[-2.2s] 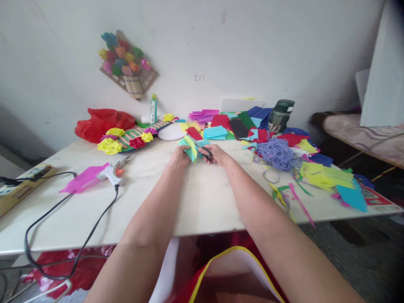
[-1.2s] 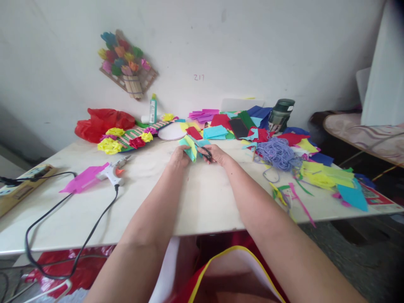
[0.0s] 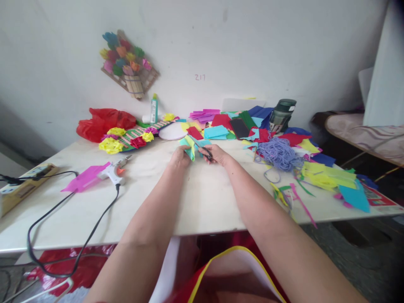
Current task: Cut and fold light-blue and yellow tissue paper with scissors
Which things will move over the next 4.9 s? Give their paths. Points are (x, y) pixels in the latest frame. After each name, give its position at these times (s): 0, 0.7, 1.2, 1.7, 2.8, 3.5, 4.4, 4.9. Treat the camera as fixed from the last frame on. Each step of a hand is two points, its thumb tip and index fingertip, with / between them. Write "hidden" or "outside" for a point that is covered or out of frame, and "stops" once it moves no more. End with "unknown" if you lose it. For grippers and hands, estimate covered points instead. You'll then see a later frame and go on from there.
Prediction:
left hand: (190, 148)/(189, 141) (191, 148)/(190, 142) (192, 149)/(192, 141) (193, 149)/(194, 142) (193, 150)/(194, 142) (193, 149)/(194, 143) (190, 145)/(195, 141) (190, 139)/(192, 141)

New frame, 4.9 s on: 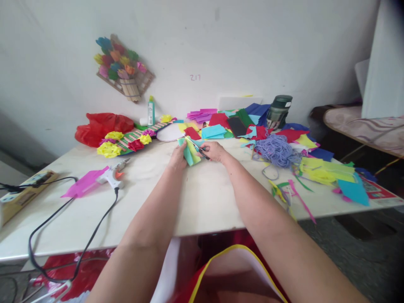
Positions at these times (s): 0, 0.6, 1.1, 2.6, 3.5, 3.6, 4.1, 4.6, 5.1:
black-handled scissors: (199, 149) (198, 149) (197, 148) (195, 148) (196, 147) (196, 147) (196, 147) (199, 145) (210, 146)
right hand: (198, 153)/(198, 152) (196, 153)/(198, 151) (195, 154)/(197, 151) (193, 154)/(195, 151) (194, 153)/(196, 151) (194, 153)/(196, 151) (192, 153)/(194, 149) (196, 149)/(198, 146) (208, 151)/(213, 149)

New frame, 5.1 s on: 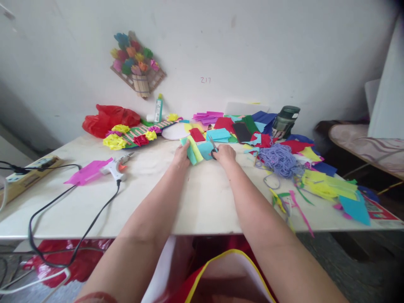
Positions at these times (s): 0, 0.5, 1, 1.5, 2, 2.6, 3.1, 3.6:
black-handled scissors: (214, 148) (213, 149) (211, 156) hidden hidden hidden hidden hidden
light-blue tissue paper sheet: (190, 152) (190, 152) (191, 150) (194, 155) (191, 145) (190, 140) (191, 142) (194, 142)
left hand: (190, 138)/(191, 141) (190, 138)/(191, 141) (193, 138)/(193, 141) (196, 137)/(199, 139) (195, 140)/(196, 143) (193, 139)/(192, 146) (197, 142)/(194, 146) (199, 143)/(197, 143)
right hand: (211, 153)/(216, 152) (212, 154)/(216, 152) (204, 144)/(202, 146) (204, 145)/(204, 147) (208, 143)/(207, 144) (206, 146)/(207, 139) (204, 148)/(207, 137) (203, 144)/(203, 144)

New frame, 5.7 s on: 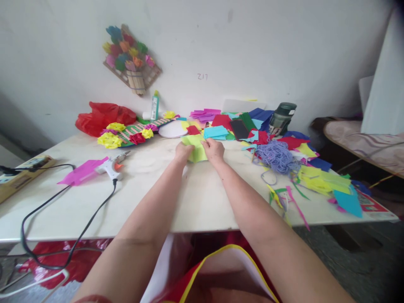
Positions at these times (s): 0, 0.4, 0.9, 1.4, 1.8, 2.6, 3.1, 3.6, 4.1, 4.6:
yellow tissue paper sheet: (196, 147) (197, 143) (197, 144) (197, 145) (197, 145) (197, 145) (198, 140) (203, 135) (215, 131) (216, 132)
light-blue tissue paper sheet: (186, 141) (199, 156) (198, 156) (195, 157) hidden hidden (195, 156) (194, 153) (181, 139) (168, 145)
left hand: (195, 147)/(192, 144) (195, 146)/(193, 147) (191, 146)/(191, 148) (193, 149)/(192, 149) (190, 145)/(192, 147) (193, 148)/(192, 151) (190, 147)/(191, 149) (193, 151)/(192, 149) (175, 140)/(174, 141) (161, 146)/(157, 144)
right hand: (202, 142)/(203, 146) (207, 139)/(212, 146) (207, 140)/(214, 147) (206, 140)/(212, 147) (207, 141)/(214, 147) (207, 140)/(213, 147) (208, 138)/(211, 147) (208, 137)/(207, 143) (218, 135)/(215, 141) (220, 136)/(215, 141)

